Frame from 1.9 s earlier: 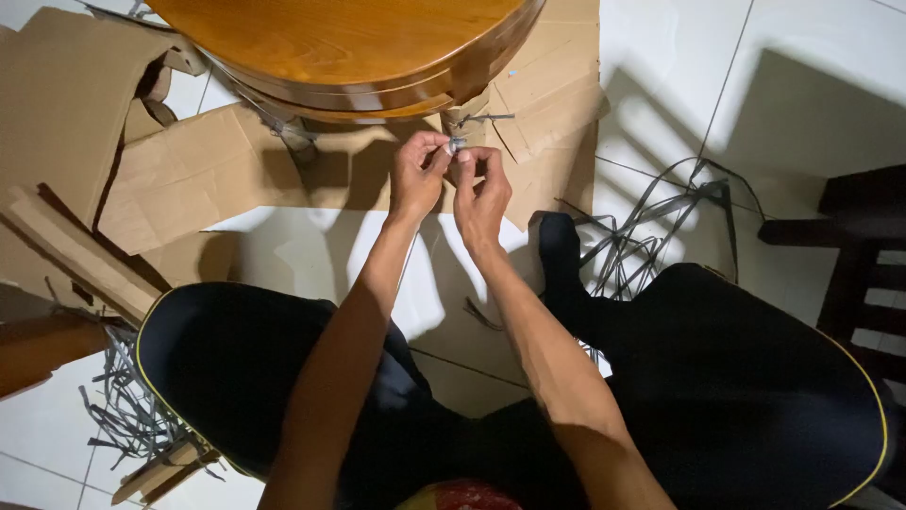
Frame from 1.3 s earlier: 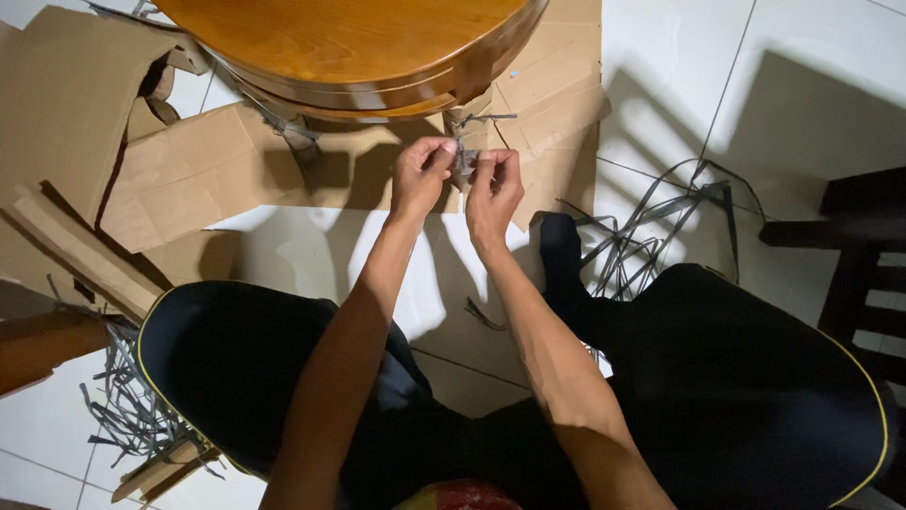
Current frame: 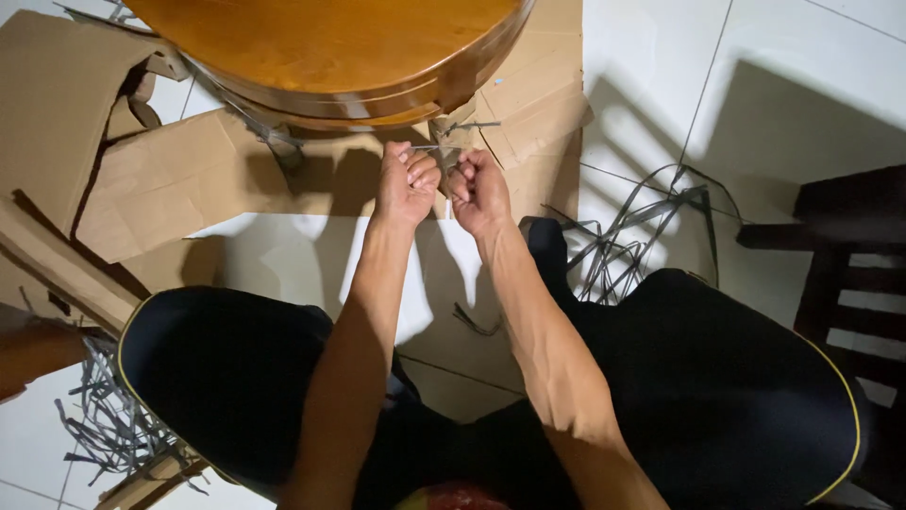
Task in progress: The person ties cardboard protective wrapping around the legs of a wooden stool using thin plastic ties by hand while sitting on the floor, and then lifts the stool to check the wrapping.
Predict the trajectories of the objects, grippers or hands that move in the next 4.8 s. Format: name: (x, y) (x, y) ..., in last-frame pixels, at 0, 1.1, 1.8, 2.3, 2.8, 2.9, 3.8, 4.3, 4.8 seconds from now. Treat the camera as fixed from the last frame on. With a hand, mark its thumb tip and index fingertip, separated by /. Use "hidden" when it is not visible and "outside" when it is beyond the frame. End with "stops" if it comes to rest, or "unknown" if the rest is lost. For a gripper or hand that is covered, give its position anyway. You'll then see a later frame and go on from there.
left hand: (406, 140)/(397, 162) (423, 149)/(429, 156) (423, 140)/(423, 134) (436, 147)/(437, 151) (440, 148)/(446, 153) (444, 146)/(448, 148) (434, 147)/(435, 145) stops
right hand: (468, 153)/(465, 155) (435, 161)/(429, 171) (468, 146)/(467, 154) (459, 156)/(453, 164) (439, 170)/(431, 174) (446, 160)/(438, 170) (436, 165)/(436, 165) (449, 148)/(446, 151) (444, 144)/(445, 149)

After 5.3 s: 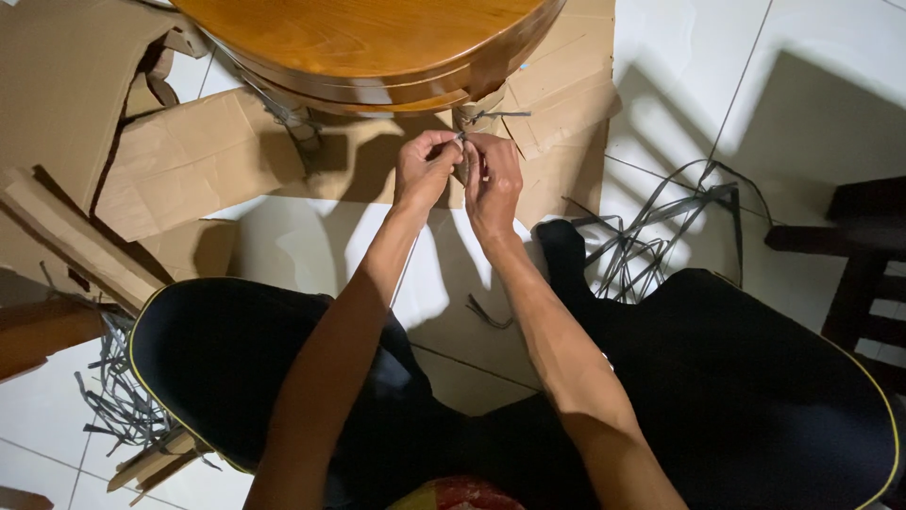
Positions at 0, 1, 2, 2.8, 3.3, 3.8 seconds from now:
thin gray plastic tie: (463, 137) (460, 138) (465, 139) (466, 140) (469, 143) (495, 162)
left hand: (459, 144)/(457, 137) (459, 144)/(456, 136) (456, 144)/(453, 129) (461, 147)/(458, 141) (453, 145)/(449, 139) (452, 164)/(442, 149)
right hand: (469, 142)/(461, 139) (463, 148)/(458, 146) (466, 143)/(463, 135) (470, 139)/(466, 146) (487, 137)/(479, 145) (505, 156)/(491, 165)

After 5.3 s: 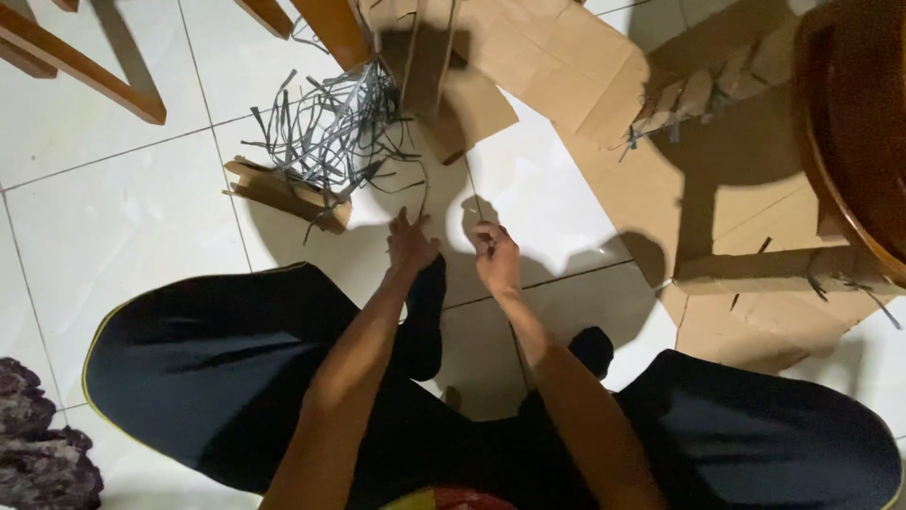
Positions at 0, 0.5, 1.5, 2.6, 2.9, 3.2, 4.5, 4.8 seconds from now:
thin gray plastic tie: (481, 220) (501, 236) (780, 291) (719, 273) (717, 271) (741, 278) (726, 276) (735, 279)
left hand: (436, 241)/(426, 217) (459, 255)/(454, 241) (727, 285)/(739, 239) (689, 231)/(692, 221) (686, 228)/(691, 221) (739, 234)/(741, 233) (712, 236)/(711, 235) (715, 249)/(716, 248)
right hand: (484, 242)/(474, 231) (499, 233)/(491, 233) (785, 309)/(783, 297) (759, 281)/(786, 258) (753, 277)/(783, 254) (752, 278)/(782, 256) (758, 286)/(781, 278) (788, 293)/(777, 291)

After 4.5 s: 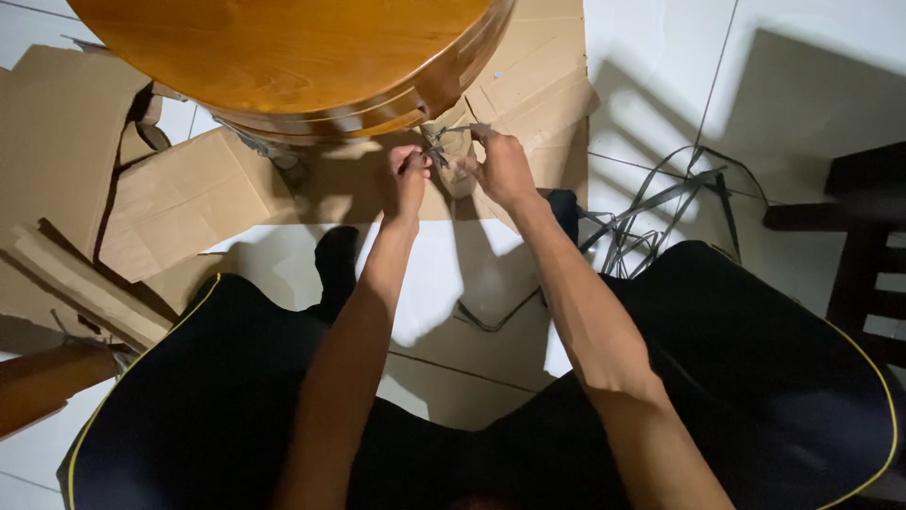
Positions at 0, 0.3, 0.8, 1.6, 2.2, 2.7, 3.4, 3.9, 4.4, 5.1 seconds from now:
thin gray plastic tie: (450, 170) (452, 169) (440, 164) (439, 164) (451, 164) (448, 152) (436, 162) (441, 166) (431, 159) (430, 153)
left hand: (415, 151)/(417, 150) (426, 159)/(426, 157) (439, 156)/(439, 155) (438, 149)/(439, 151) (438, 153)/(436, 153) (438, 153)/(436, 156) (432, 152)/(428, 154) (430, 148)/(428, 149) (429, 148)/(429, 148) (426, 150)/(427, 141)
right hand: (460, 162)/(467, 135) (472, 148)/(470, 153) (444, 169)/(435, 181) (437, 177)/(436, 184) (482, 142)/(480, 140) (467, 151)/(455, 141) (442, 183)/(445, 191) (459, 171)/(454, 177) (430, 168)/(427, 186) (440, 167)/(433, 181)

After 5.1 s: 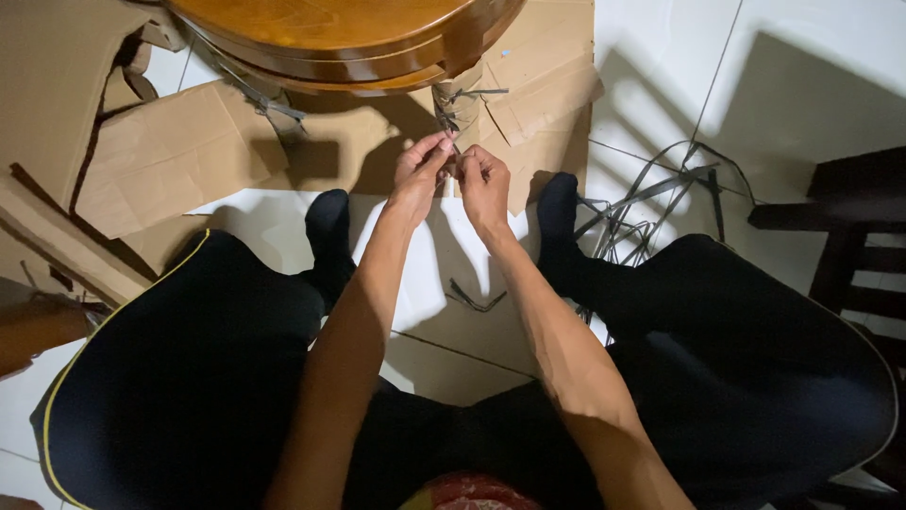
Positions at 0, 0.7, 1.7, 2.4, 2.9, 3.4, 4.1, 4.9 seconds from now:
left hand: (449, 142)/(450, 133) (454, 156)/(457, 142) (448, 147)/(447, 155) (452, 152)/(450, 159) (451, 151)/(447, 159) (449, 156)/(444, 157) (432, 153)/(437, 152) (442, 153)/(435, 143)
right hand: (465, 160)/(457, 174) (461, 151)/(451, 166) (457, 153)/(451, 155) (456, 152)/(451, 149) (453, 147)/(451, 148) (460, 150)/(459, 154) (478, 143)/(473, 146) (476, 135)/(473, 139)

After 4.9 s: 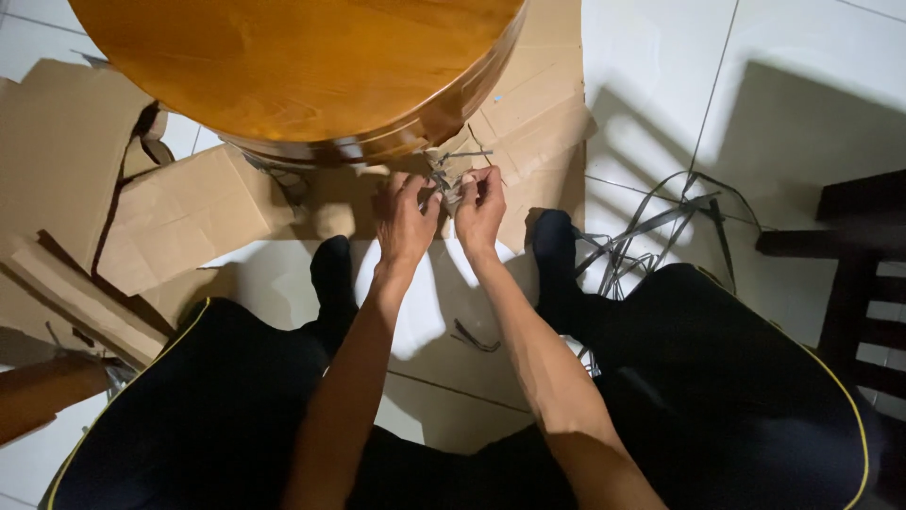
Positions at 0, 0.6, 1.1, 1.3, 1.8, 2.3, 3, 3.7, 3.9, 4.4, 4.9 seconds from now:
left hand: (437, 196)/(430, 186) (428, 188)/(429, 191) (427, 184)/(426, 190) (427, 181)/(426, 189) (441, 187)/(432, 184) (432, 187)/(433, 189) (448, 168)/(440, 165) (451, 175)/(445, 168) (449, 178)/(444, 171) stops
right hand: (469, 176)/(467, 180) (455, 191)/(449, 195) (465, 182)/(458, 185) (468, 182)/(461, 183) (466, 181)/(463, 184) (467, 183)/(465, 186) (448, 194)/(444, 197) (449, 186)/(447, 183) (451, 188)/(448, 189) (453, 185)/(453, 186) (451, 179)/(453, 184)

